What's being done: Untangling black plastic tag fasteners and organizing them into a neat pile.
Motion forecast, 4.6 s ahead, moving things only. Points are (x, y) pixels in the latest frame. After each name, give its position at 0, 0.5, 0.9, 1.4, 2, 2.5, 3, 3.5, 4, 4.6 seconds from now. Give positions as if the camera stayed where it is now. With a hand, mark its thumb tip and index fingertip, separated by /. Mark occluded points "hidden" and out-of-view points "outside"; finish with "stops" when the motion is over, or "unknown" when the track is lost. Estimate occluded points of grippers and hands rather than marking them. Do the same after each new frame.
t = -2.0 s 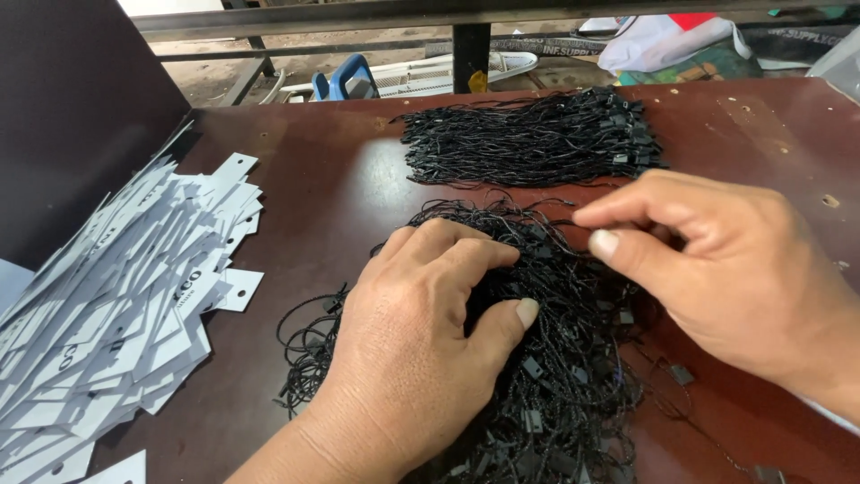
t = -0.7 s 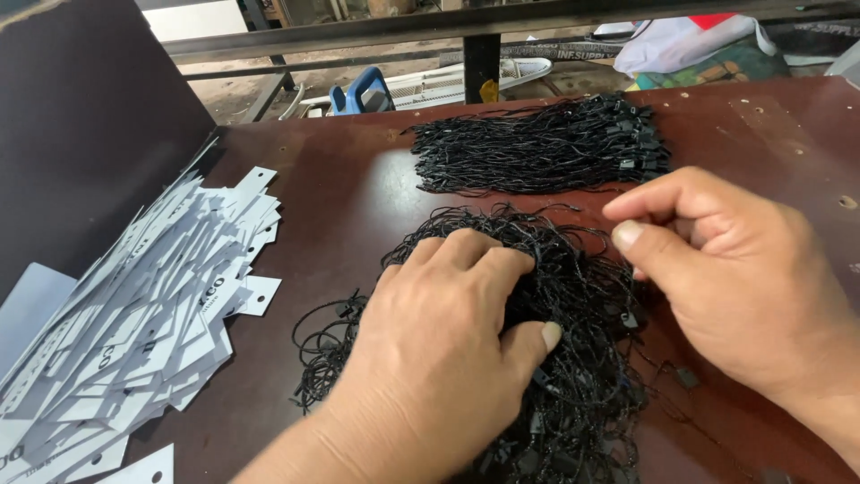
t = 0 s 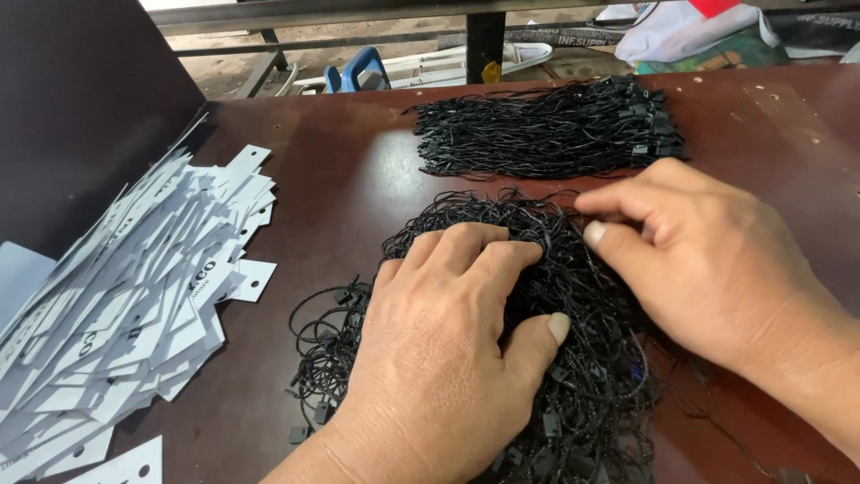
black string tag fastener: hidden (584, 233) (626, 218) (645, 219) (650, 207) (664, 125) (553, 120) (546, 130) hidden hidden
black string tag fastener: hidden hidden hidden hidden hidden hidden hidden (648, 262) (650, 260) (678, 248)
left hand: (557, 326)/(536, 252) (556, 323)/(534, 253) (558, 324)/(536, 253) (551, 316)/(536, 255) (688, 240)/(669, 200) (548, 154)/(525, 217) (416, 138)/(421, 152) (428, 142)/(435, 149) (468, 134)/(469, 127) (677, 203)/(636, 129)
right hand: (603, 227)/(586, 210) (621, 221)/(619, 242) (649, 213)/(630, 201) (678, 192)/(687, 185) (649, 223)/(679, 209) (774, 108)/(785, 85) (684, 103)/(688, 101) (658, 113)/(657, 116) (670, 252)/(648, 243) (702, 191)/(709, 197)

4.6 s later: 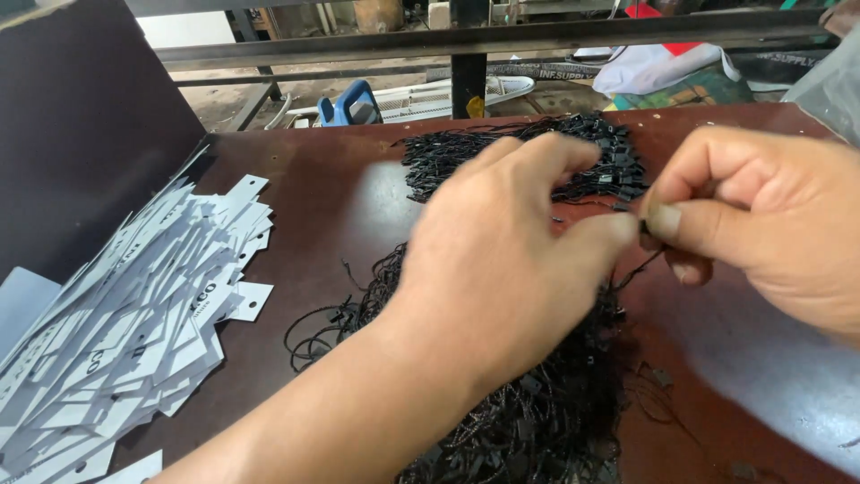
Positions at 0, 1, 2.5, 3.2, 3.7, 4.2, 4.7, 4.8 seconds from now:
black string tag fastener: (641, 263) (545, 144) hidden hidden hidden hidden hidden hidden
black string tag fastener: hidden hidden (579, 272) (603, 247) (592, 238) (613, 229) (586, 203) (583, 202)
left hand: (618, 222)/(589, 162) (436, 135)/(437, 159) (495, 240)/(490, 250) (493, 241)/(493, 250) (563, 203)/(541, 181) (596, 224)/(587, 261) (548, 187)/(556, 237) (546, 185)/(556, 239)
right hand: (652, 213)/(658, 218) (667, 162)/(647, 155) (598, 279)/(580, 276) (625, 242)/(615, 233) (617, 216)/(599, 214) (624, 232)/(606, 208) (636, 190)/(611, 177) (631, 189)/(614, 183)

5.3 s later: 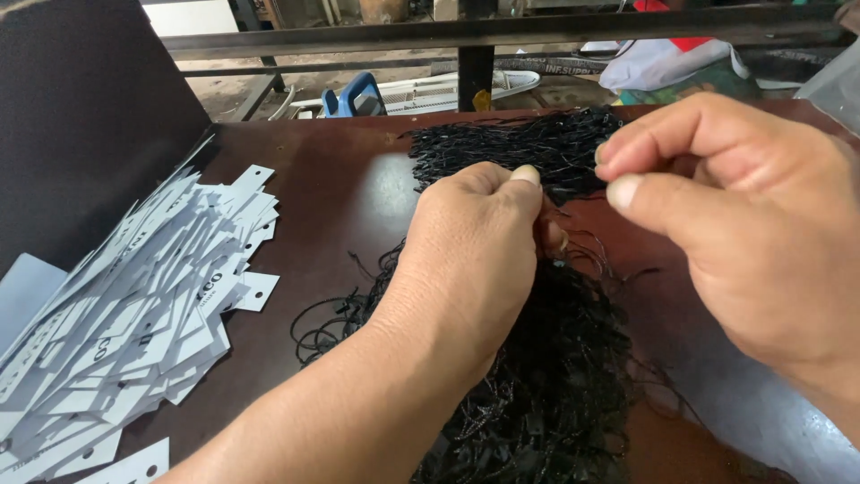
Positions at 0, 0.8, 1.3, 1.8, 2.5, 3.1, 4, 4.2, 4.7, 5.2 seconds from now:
black string tag fastener: (571, 196) (557, 205) (538, 166) hidden hidden hidden hidden hidden hidden hidden
black string tag fastener: hidden hidden hidden hidden (577, 263) (599, 262) (591, 229) (649, 208) (655, 162) (579, 175)
left hand: (528, 178)/(547, 228) (519, 180)/(535, 225) (502, 174)/(518, 201) (488, 257)/(489, 265) (490, 257)/(489, 265) (488, 258)/(490, 266) (532, 224)/(512, 178) (657, 241)/(634, 188) (571, 198)/(579, 236) (506, 152)/(491, 191)
right hand: (609, 194)/(604, 193) (595, 183)/(589, 193) (625, 194)/(606, 184) (584, 267)/(561, 250) (592, 265)/(587, 265) (613, 241)/(623, 261) (623, 208)/(616, 194) (639, 170)/(629, 146) (756, 97)/(741, 107) (662, 193)/(659, 197)

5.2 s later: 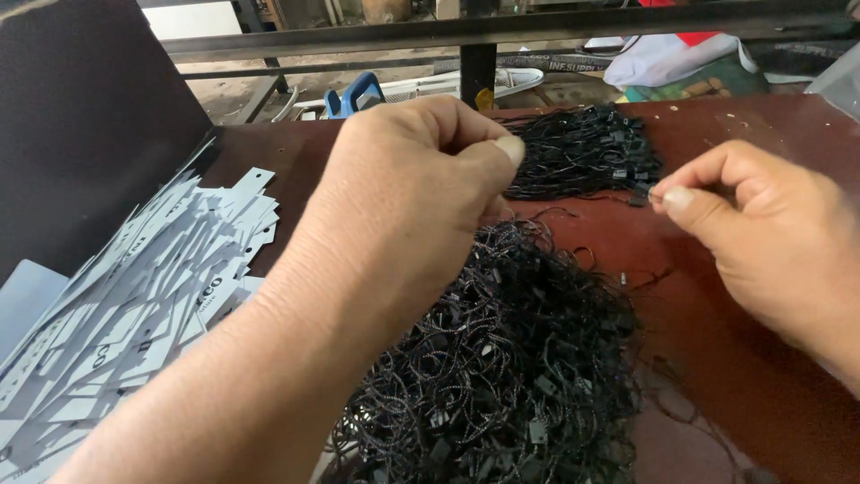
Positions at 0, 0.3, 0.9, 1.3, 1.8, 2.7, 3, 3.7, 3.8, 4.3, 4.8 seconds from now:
black string tag fastener: (586, 175) (537, 198) (537, 116) (532, 132) (531, 130) hidden hidden hidden hidden hidden hidden
black string tag fastener: hidden hidden hidden hidden hidden (602, 306) (615, 270) (634, 242) (660, 198) (572, 197) (594, 209)
left hand: (510, 152)/(495, 192) (408, 184)/(414, 209) (425, 126)/(427, 138) (420, 142)/(432, 151) (418, 143)/(428, 146) (512, 242)/(505, 258) (512, 241)/(505, 260) (674, 272)/(654, 200) (660, 239)/(659, 246) (558, 231)/(579, 237) (552, 159)/(553, 192)
right hand: (671, 192)/(668, 196) (667, 212)/(660, 208) (647, 105)/(651, 108) (630, 120)/(633, 121) (642, 114)/(632, 108) (614, 317)/(606, 302) (649, 265)/(626, 261) (667, 224)/(653, 205) (692, 158)/(680, 138) (786, 85)/(769, 85) (637, 216)/(621, 225)

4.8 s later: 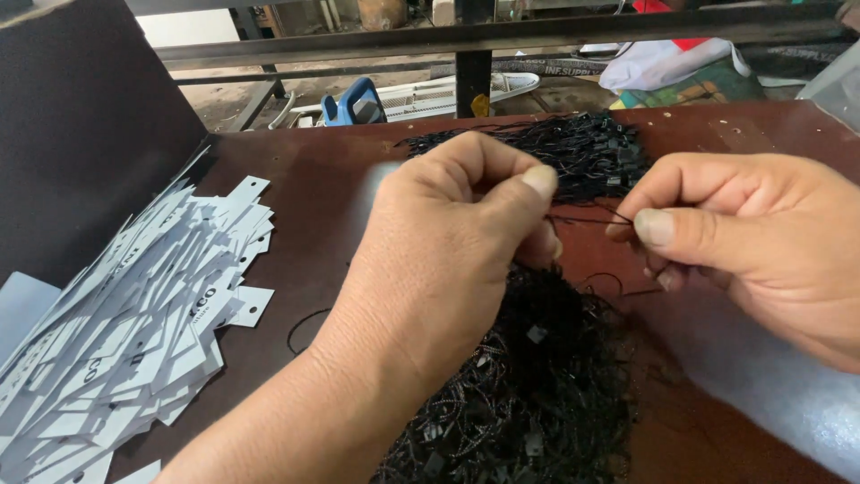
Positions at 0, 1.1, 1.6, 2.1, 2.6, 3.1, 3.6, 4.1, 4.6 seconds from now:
black string tag fastener: (589, 221) (560, 226) (580, 131) (569, 166) (499, 114) (532, 157) (525, 154) (513, 163) (539, 174)
left hand: (546, 174)/(547, 206) (552, 208)/(554, 232) (593, 21)/(576, 66) outside/(551, 75) outside/(538, 11) (475, 95)/(491, 99) (398, 143)/(402, 147) (388, 146)/(394, 145) (383, 130)/(384, 137)
right hand: (633, 227)/(616, 235) outside (705, 161)/(685, 158) (570, 223)/(577, 249) (634, 165)/(615, 125) (569, 182)/(570, 209) (650, 162)/(646, 152) (640, 171)/(642, 185) (699, 208)/(676, 221)

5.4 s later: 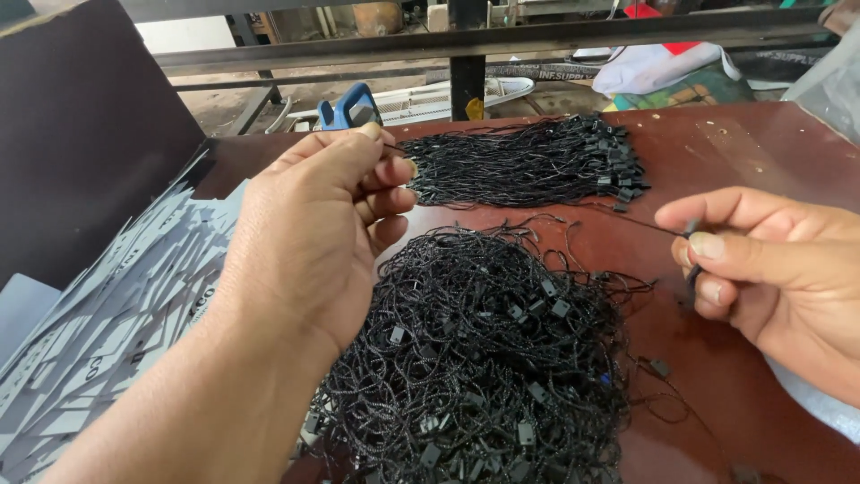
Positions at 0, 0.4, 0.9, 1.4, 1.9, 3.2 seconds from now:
black string tag fastener: (540, 192) (519, 182) (672, 177) (613, 165) (584, 200) (520, 198)
left hand: (378, 145)/(375, 148) (362, 143)/(368, 147) (350, 161)/(353, 160) (616, 172)/(576, 202) (547, 193)/(523, 224) (496, 189)/(504, 217)
right hand: (694, 246)/(668, 221) (686, 215)/(668, 207) (691, 173)/(674, 163) (628, 145)/(619, 129) (621, 198)/(606, 181) (679, 246)/(629, 224)

